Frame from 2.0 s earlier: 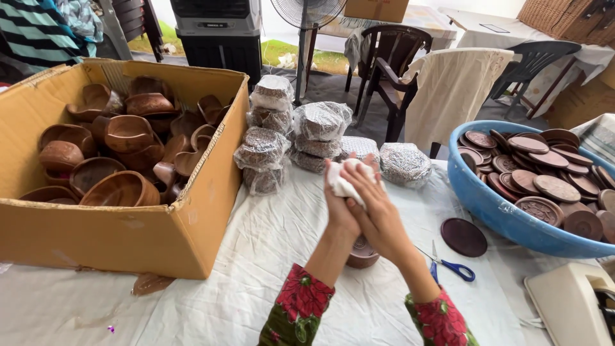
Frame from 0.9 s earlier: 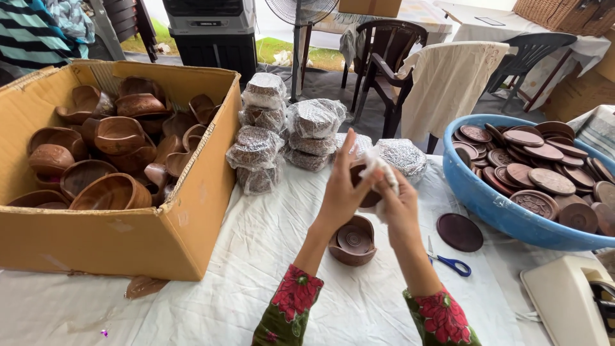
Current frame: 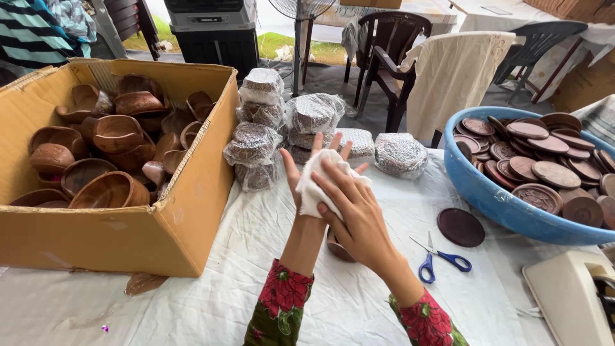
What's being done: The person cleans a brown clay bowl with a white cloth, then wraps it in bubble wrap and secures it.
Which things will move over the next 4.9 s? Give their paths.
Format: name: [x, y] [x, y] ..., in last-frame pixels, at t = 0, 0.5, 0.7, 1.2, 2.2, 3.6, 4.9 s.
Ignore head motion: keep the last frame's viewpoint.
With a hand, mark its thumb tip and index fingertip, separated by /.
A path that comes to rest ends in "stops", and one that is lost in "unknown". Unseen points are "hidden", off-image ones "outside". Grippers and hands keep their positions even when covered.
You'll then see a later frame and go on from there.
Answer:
white cloth: [319, 183] [356, 169] [358, 172] [424, 160] [400, 171] [434, 163] [511, 157]
round brown carved coaster: hidden hidden hidden [401, 185] [384, 195] hidden hidden
left hand: [280, 153]/[324, 132] [331, 186]/[334, 127] [349, 188]/[339, 126] [412, 212]/[403, 151] [393, 217]/[382, 168] [412, 216]/[405, 167] [406, 173]/[408, 160]
right hand: [324, 206]/[316, 173] [366, 186]/[355, 166] [363, 186]/[350, 172] [412, 163]/[418, 153] [395, 172]/[399, 162] [436, 159]/[444, 148] [500, 164]/[517, 148]

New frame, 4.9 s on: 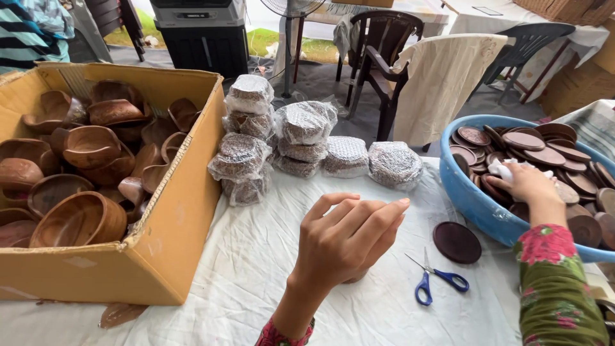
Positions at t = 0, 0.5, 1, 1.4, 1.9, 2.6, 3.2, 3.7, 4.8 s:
white cloth: [502, 170] [501, 165] [526, 139] [354, 186] [411, 173] [320, 192] [358, 197] [355, 200] [370, 189]
round brown carved coaster: hidden hidden [493, 155] [444, 169] [377, 188] hidden hidden hidden [356, 211]
left hand: [398, 213]/[402, 201] [401, 211]/[405, 196] [406, 204]/[400, 180] [330, 178]/[340, 164] [326, 175]/[338, 159] [305, 171]/[316, 152] [334, 171]/[339, 164] [332, 175]/[345, 160] [349, 187]/[355, 166]
right hand: [491, 177]/[508, 161] [507, 173]/[512, 169] [487, 154]/[521, 136] [358, 206]/[355, 179] [394, 183]/[400, 169] [323, 221]/[322, 184] [348, 210]/[358, 199] [343, 218]/[352, 177] [370, 197]/[379, 180]

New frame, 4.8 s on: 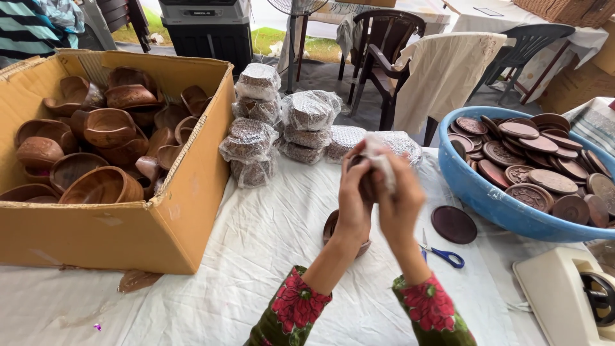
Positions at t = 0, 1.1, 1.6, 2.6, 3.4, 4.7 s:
white cloth: [381, 161] [408, 156] [417, 163] [413, 181] [426, 183] [385, 253]
round brown carved coaster: [368, 183] [374, 175] [400, 170] [390, 183] [352, 243] [344, 238]
round brown carved coaster: hidden [327, 176] [369, 183] hidden [369, 223] hidden
left hand: [361, 161]/[366, 145] [320, 152]/[327, 148] [410, 202]/[395, 139] [398, 208]/[392, 152] [361, 243]/[350, 211] [358, 214]/[352, 184]
right hand: [381, 168]/[388, 153] [395, 159]/[399, 147] [415, 158]/[416, 148] [407, 160]/[403, 160] [429, 150]/[438, 160] [367, 247]/[357, 233]

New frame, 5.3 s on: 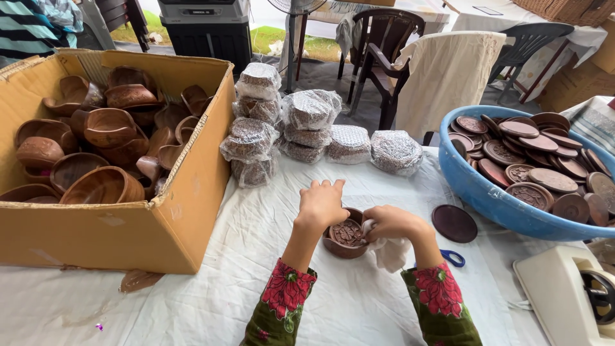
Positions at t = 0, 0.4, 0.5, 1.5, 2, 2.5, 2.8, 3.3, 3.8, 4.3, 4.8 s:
white cloth: [388, 250] [389, 250] [389, 250] [343, 184] [365, 183] [410, 166] [448, 163] [405, 194] [392, 230] [397, 246] [389, 250]
round brown carved coaster: hidden hidden hidden hidden hidden [395, 207] [414, 217] [375, 174] [348, 229] stops
left hand: [343, 213]/[340, 179] [320, 237]/[324, 196] [321, 237]/[324, 196] [323, 140]/[363, 127] [348, 158]/[390, 142] [393, 171]/[417, 160] [420, 188]/[430, 172] [371, 153]/[374, 138] [323, 197]/[324, 185] [324, 217]/[326, 203] [333, 223]/[328, 191]
right hand: [372, 240]/[366, 226] [371, 240]/[366, 226] [371, 240]/[366, 226] [350, 177]/[354, 143] [367, 181]/[378, 140] [412, 156]/[418, 130] [448, 148]/[451, 132] [391, 174]/[388, 161] [372, 218]/[375, 207] [380, 239]/[375, 224] [377, 244]/[370, 232]

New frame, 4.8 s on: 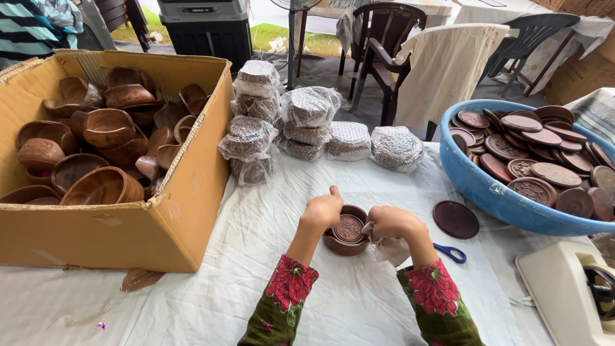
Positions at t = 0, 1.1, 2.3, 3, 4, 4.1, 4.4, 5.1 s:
white cloth: [389, 248] [377, 171] [337, 185] [346, 204] [336, 191] stops
round brown carved coaster: hidden hidden [501, 132] [493, 162] [472, 153] stops
round tan-brown carved coaster: hidden hidden hidden hidden [507, 168] [507, 168] [514, 160] [523, 156]
left hand: [332, 221]/[327, 189] [370, 170]/[364, 159] [343, 160]/[343, 144] [343, 156]/[341, 148] [333, 155]/[332, 146] stops
right hand: [377, 242]/[370, 230] [423, 139]/[428, 126] [527, 143]/[527, 136] [518, 167]/[524, 158] [527, 168]/[529, 158] [528, 168]/[532, 155] [533, 165]/[538, 152] [551, 208]/[544, 188]

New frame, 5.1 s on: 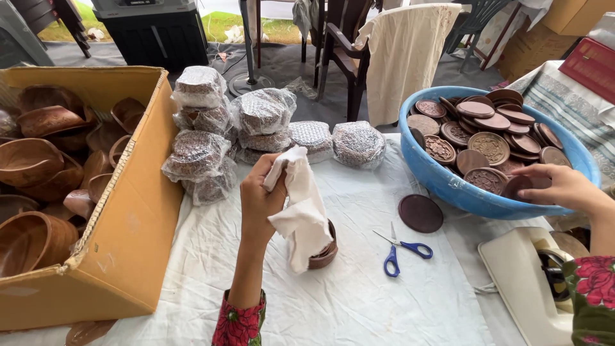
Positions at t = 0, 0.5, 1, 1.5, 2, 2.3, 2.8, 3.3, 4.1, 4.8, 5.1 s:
white cloth: [299, 207] [318, 207] [319, 173] [347, 209] [321, 171] [335, 168] [348, 169] [411, 137] [382, 159] [370, 167] [385, 166]
round dark brown coaster: [524, 188] [391, 164] [335, 185] hidden hidden hidden hidden [387, 176] [348, 181] [332, 160] hidden
left hand: [291, 166]/[288, 158] [312, 162]/[316, 154] [320, 175]/[307, 150] [336, 178]/[326, 156] [295, 157]/[286, 147] [326, 170]/[328, 168] [329, 184]/[332, 153] [389, 205]/[397, 172] [360, 189]/[347, 144] [338, 184]/[347, 144] [351, 194]/[355, 148]
right hand: [520, 193]/[512, 173] [398, 167]/[401, 155] [322, 202]/[329, 152] [359, 158]/[361, 136] [350, 171]/[358, 147] [356, 154]/[376, 139] [349, 165]/[353, 142] [409, 151]/[384, 133] [375, 156]/[389, 134] [355, 163]/[361, 142] [364, 155]/[378, 149]

